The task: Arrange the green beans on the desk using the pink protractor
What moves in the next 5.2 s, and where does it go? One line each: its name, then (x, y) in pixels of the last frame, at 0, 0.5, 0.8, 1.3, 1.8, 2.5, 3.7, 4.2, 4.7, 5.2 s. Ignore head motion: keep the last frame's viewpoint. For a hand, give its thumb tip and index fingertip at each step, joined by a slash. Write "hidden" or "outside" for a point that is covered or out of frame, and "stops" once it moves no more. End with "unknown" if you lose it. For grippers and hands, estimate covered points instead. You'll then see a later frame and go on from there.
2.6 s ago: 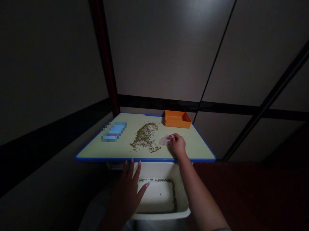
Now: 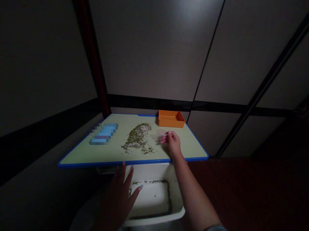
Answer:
pink transparent protractor: (162, 135) (166, 135) (167, 134) (172, 133) (175, 132) (165, 133) (158, 139) (167, 136) (160, 137) (158, 141)
right hand: (168, 130)/(166, 134) (168, 131)/(166, 135) (172, 130)/(167, 137) (180, 130)/(173, 135) (183, 130)/(176, 135) (171, 132)/(166, 134) (161, 138)/(161, 136) (168, 134)/(166, 137) (164, 137)/(161, 132) (161, 141)/(157, 138)

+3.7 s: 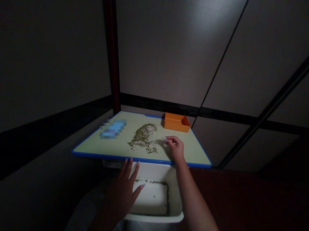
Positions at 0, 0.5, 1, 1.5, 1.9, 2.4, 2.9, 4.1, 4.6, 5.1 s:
pink transparent protractor: (163, 141) (172, 138) (165, 138) (163, 142) (162, 142) (162, 143) (162, 142) (164, 143) (162, 145) (160, 146)
right hand: (167, 140)/(166, 138) (174, 136)/(171, 139) (169, 139)/(167, 133) (165, 142)/(162, 139) (165, 143)/(162, 140) (165, 144)/(161, 140) (164, 142)/(162, 139) (162, 145)/(163, 140) (161, 147)/(162, 142) (159, 149)/(159, 144)

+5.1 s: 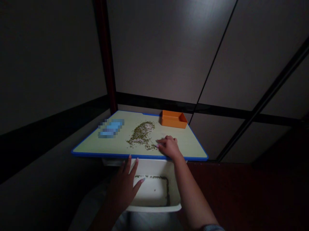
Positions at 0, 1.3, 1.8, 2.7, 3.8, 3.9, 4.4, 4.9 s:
right hand: (157, 146)/(157, 141) (156, 147)/(156, 143) (155, 150)/(158, 146) (156, 144)/(159, 147) (160, 146)/(159, 147) (158, 148)/(159, 149) (156, 151)/(158, 152) (159, 147)/(161, 149)

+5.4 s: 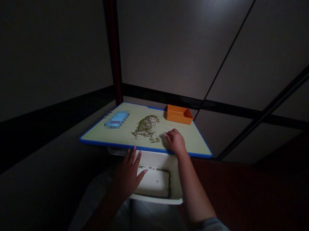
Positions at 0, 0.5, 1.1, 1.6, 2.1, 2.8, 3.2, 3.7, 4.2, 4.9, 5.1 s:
pink transparent protractor: (165, 137) (164, 137) (163, 138) (162, 138) (161, 137) (161, 135) (167, 130) (161, 134) (161, 132) (175, 130) (178, 131)
right hand: (166, 135)/(166, 137) (164, 140)/(164, 141) (162, 138)/(163, 139) (162, 138)/(162, 139) (161, 137)/(162, 139) (160, 135)/(161, 136) (166, 130)/(167, 132) (160, 135)/(162, 136) (161, 132)/(163, 134) (182, 124)/(180, 129) (184, 124)/(181, 130)

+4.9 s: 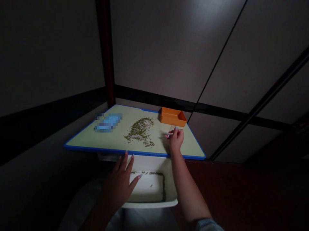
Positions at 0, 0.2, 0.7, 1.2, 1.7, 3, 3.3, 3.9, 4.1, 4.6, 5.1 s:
pink transparent protractor: (169, 133) (173, 134) (171, 133) (165, 134) (166, 132) (166, 134) (167, 131) (156, 132) (155, 134) (153, 137) (153, 138)
right hand: (177, 127)/(175, 132) (178, 127)/(175, 133) (175, 127)/(173, 132) (167, 129)/(168, 130) (169, 128)/(170, 128) (171, 130)/(169, 131) (167, 132)/(170, 127) (161, 134)/(161, 136) (159, 136)/(159, 138) (158, 137)/(158, 139) (157, 140)/(157, 141)

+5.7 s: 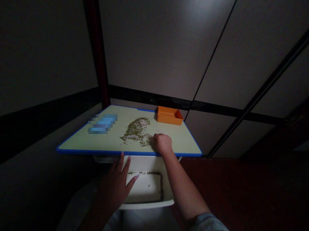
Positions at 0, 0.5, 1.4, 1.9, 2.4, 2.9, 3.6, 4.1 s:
pink transparent protractor: (151, 138) (159, 130) (162, 132) (165, 130) (171, 130) (167, 128) (145, 143) (146, 141)
right hand: (155, 138)/(155, 140) (163, 132)/(163, 135) (166, 133)/(166, 134) (171, 131)/(169, 131) (176, 132)/(174, 131) (172, 130)/(169, 127) (149, 140)/(153, 140) (151, 140)/(153, 140)

